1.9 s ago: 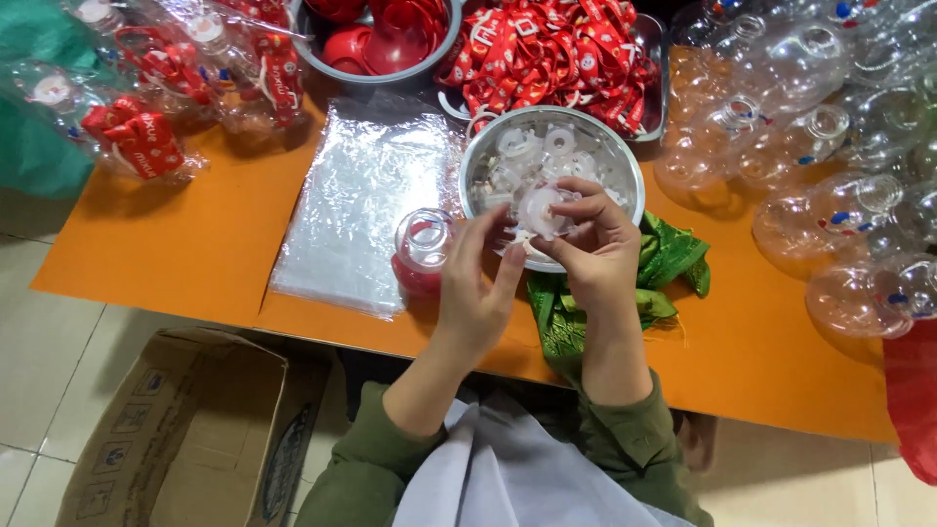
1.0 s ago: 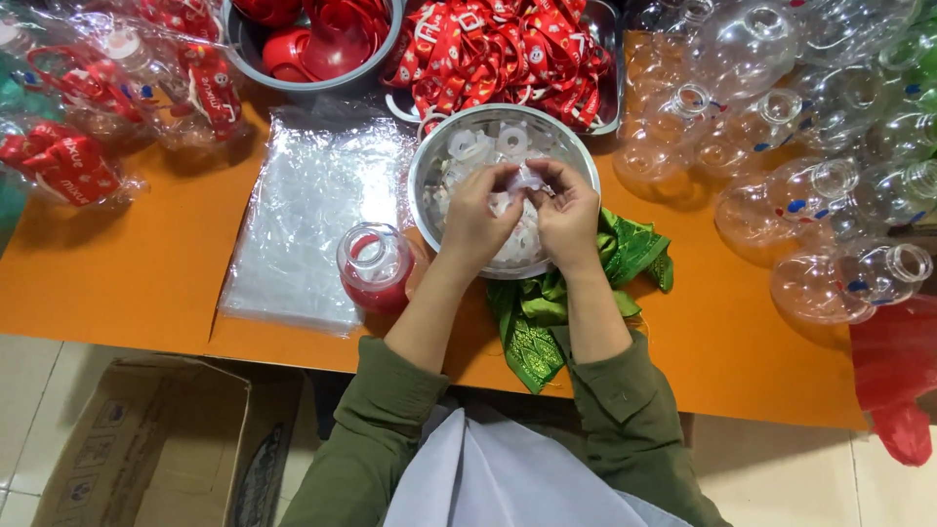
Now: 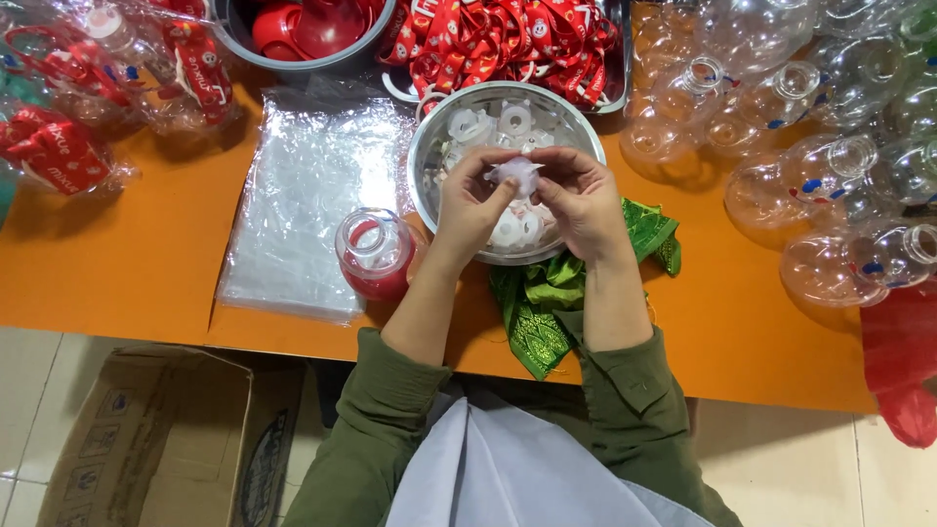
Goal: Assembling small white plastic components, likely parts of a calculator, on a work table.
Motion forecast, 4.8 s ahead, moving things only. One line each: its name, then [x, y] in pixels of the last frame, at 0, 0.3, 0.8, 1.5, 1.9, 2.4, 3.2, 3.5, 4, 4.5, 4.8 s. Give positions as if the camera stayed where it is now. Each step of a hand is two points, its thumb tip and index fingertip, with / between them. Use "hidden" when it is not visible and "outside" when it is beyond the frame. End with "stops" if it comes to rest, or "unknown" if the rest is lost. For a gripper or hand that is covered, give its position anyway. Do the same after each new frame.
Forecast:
green patterned cloth: [574, 284] [574, 284] [574, 284] [574, 284] [574, 284] [574, 284] [574, 284] [574, 284] [577, 284] [561, 309] [559, 304]
translucent white plastic cap: [517, 176] [517, 181] [462, 157] stops
translucent white plastic cap: hidden hidden hidden hidden hidden [517, 182] [512, 193] [513, 195] [522, 200] [530, 205] [534, 208]
left hand: [519, 177]/[516, 153] [522, 178]/[520, 154] [466, 180]/[448, 130] [492, 174]/[507, 161] [495, 174]/[511, 164] [533, 190]/[524, 145] [517, 224]/[521, 161] [550, 214]/[507, 172] [542, 228]/[538, 208] [532, 235]/[525, 211] [555, 223]/[553, 178]
right hand: [532, 179]/[536, 153] [523, 183]/[530, 155] [532, 176]/[532, 168] [514, 221]/[518, 218] [516, 233]/[521, 229] [540, 179]/[556, 145] [570, 273]/[577, 265] [570, 274]/[589, 252] [576, 269]/[588, 271] [608, 246]/[619, 247] [601, 226]/[601, 223]

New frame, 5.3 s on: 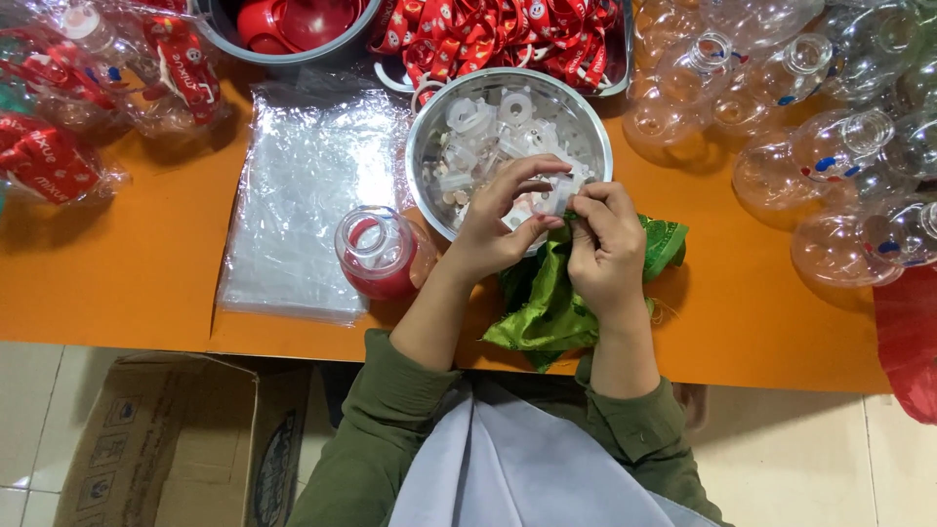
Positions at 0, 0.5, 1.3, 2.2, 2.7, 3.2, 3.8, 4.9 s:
green patterned cloth: [564, 296] [558, 291] [551, 285] [556, 296] [548, 299] [540, 291] [532, 291] [522, 287]
translucent white plastic cap: [558, 192] [559, 194] [550, 173] [548, 185] [528, 180] [512, 187] [497, 181] [507, 187]
left hand: [565, 218]/[561, 165] [574, 217]/[572, 171] [544, 201]/[536, 151] [551, 208]/[538, 156] [533, 198]/[524, 147] [486, 201]/[533, 155] [486, 172]/[507, 137] [490, 177]/[522, 149]
right hand: [579, 202]/[566, 210] [583, 203]/[584, 195] [562, 194]/[550, 192] [557, 201]/[540, 198] [560, 196]/[539, 198] [534, 208]/[517, 197] [517, 202]/[500, 174] [523, 208]/[511, 179]

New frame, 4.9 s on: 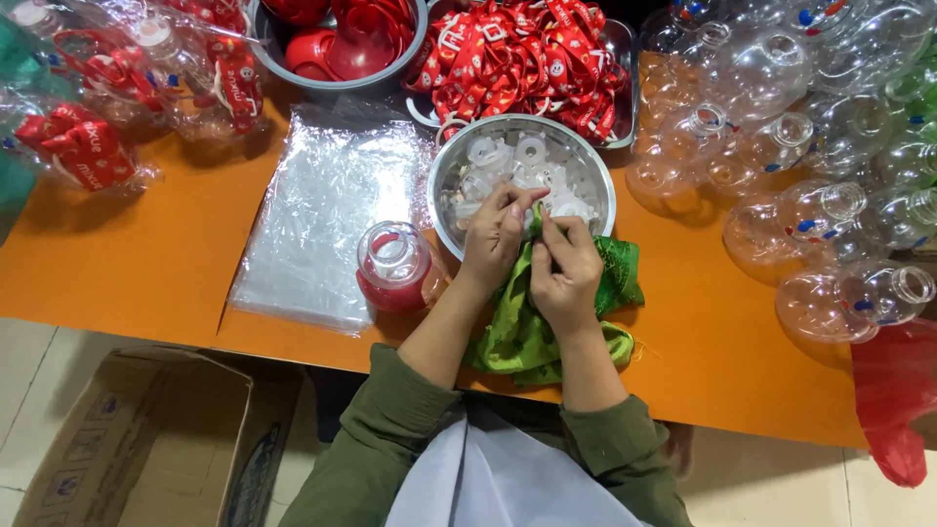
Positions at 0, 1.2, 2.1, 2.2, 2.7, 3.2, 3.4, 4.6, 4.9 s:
left hand: [515, 206]/[546, 185] [550, 225]/[549, 205] [549, 241]/[538, 225] [544, 230]/[540, 229] [539, 210]/[546, 209] [524, 203]/[533, 214] [532, 205]/[549, 207] [537, 224]/[551, 201] [532, 217]/[552, 170]
right hand: [543, 236]/[535, 209] [543, 230]/[546, 208] [557, 233]/[563, 209] [557, 231]/[562, 209] [552, 237]/[550, 219] [557, 233]/[558, 214] [550, 235]/[540, 221] stops

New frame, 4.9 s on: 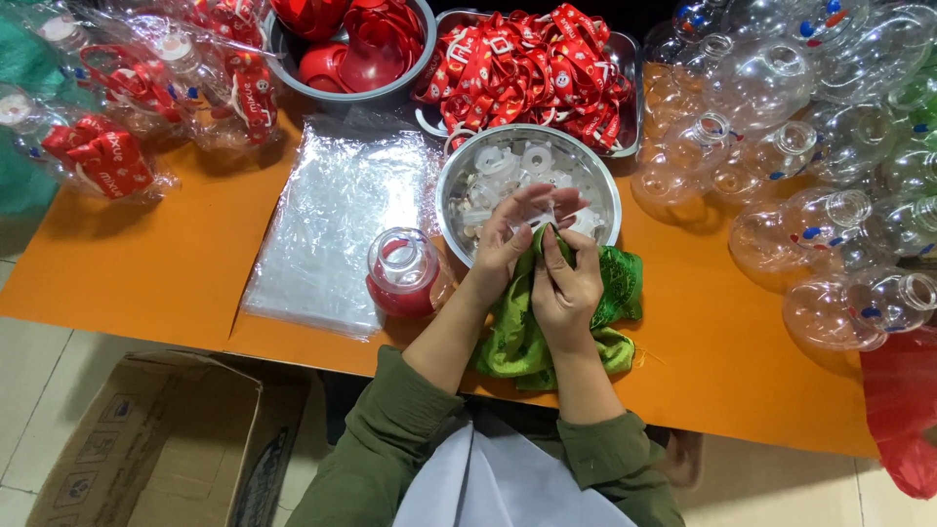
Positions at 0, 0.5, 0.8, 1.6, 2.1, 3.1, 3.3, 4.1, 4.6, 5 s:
green patterned cloth: [540, 318] [540, 318] [541, 322] [550, 308] [552, 315] [550, 313] [547, 314] [548, 318] [561, 330] [596, 296]
translucent white plastic cap: [540, 220] [539, 237] [544, 230] [535, 230] [520, 231] [541, 231] [529, 225] [527, 226] [499, 198] [499, 199]
left hand: [537, 223]/[556, 178] [539, 247]/[571, 202] [540, 236]/[558, 208] [513, 226]/[549, 188] [493, 210]/[535, 211] [535, 239]/[563, 196] [518, 226]/[543, 178] [512, 213]/[540, 179] [473, 197]/[494, 162] [473, 198]/[490, 166]
right hand: [545, 245]/[543, 228] [554, 238]/[547, 223] [549, 238]/[537, 239] [571, 227]/[565, 219] [534, 244]/[526, 250] [556, 220]/[565, 217] [535, 234]/[530, 227] [554, 245]/[537, 245] [569, 338]/[558, 323] [582, 330]/[564, 316]

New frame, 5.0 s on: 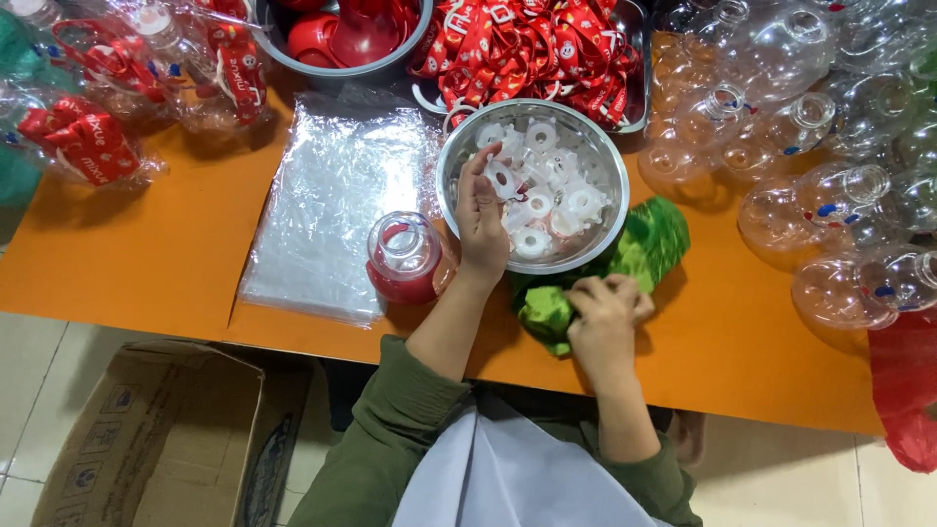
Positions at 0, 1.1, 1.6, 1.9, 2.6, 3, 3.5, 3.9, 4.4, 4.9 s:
translucent white plastic cap: [501, 180] [490, 173] [494, 172] [491, 174] [499, 176] [488, 178] [514, 180] [525, 182] [538, 176] [536, 180]
left hand: [473, 180]/[491, 145] [461, 178]/[469, 169] [466, 178]/[474, 170] [466, 181]/[470, 175] [467, 183]/[480, 180] [451, 169]/[486, 171] [482, 164]/[509, 167] [497, 167]/[524, 181] [540, 196]/[539, 186] [534, 196]/[535, 190]
right hand: [585, 312]/[566, 299] [487, 229]/[485, 219] [489, 222]/[491, 215] [516, 200]/[519, 186] [517, 205]/[529, 190] [540, 193]/[539, 178] [528, 193]/[532, 194] [538, 185]/[532, 190] [544, 183]/[540, 189] [535, 184]/[552, 195]

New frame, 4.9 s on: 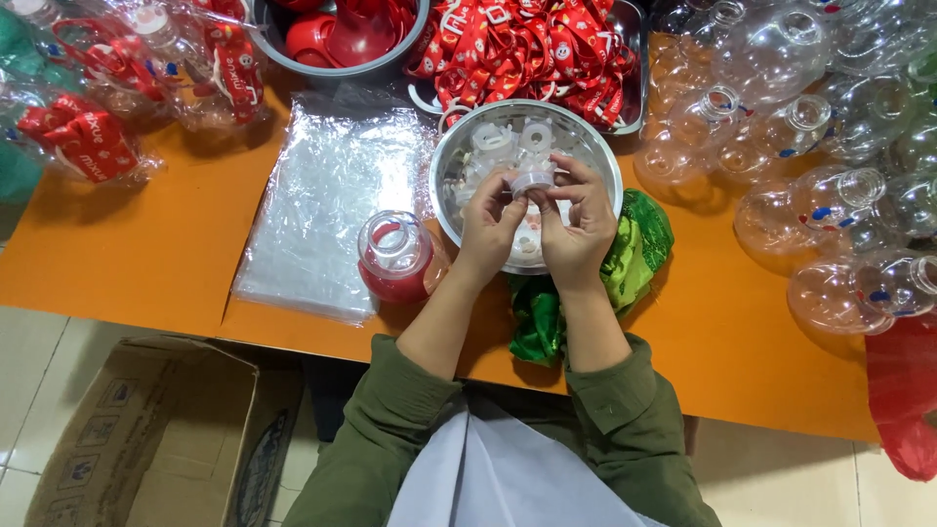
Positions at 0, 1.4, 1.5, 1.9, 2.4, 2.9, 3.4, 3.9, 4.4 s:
left hand: [530, 195]/[531, 189] [521, 182]/[518, 196] [521, 183]/[518, 198] [518, 184]/[515, 200] [513, 185]/[512, 196] [507, 182]/[513, 173] [511, 183]/[514, 179] [516, 185]/[519, 179] [520, 186]/[520, 186]
right hand: [531, 183]/[547, 195] [534, 180]/[561, 176] [534, 180]/[563, 177] [537, 180]/[547, 153] [522, 196]/[534, 170] [519, 191]/[529, 173] [518, 190]/[528, 176] [522, 187]/[528, 184] [525, 184]/[524, 184]

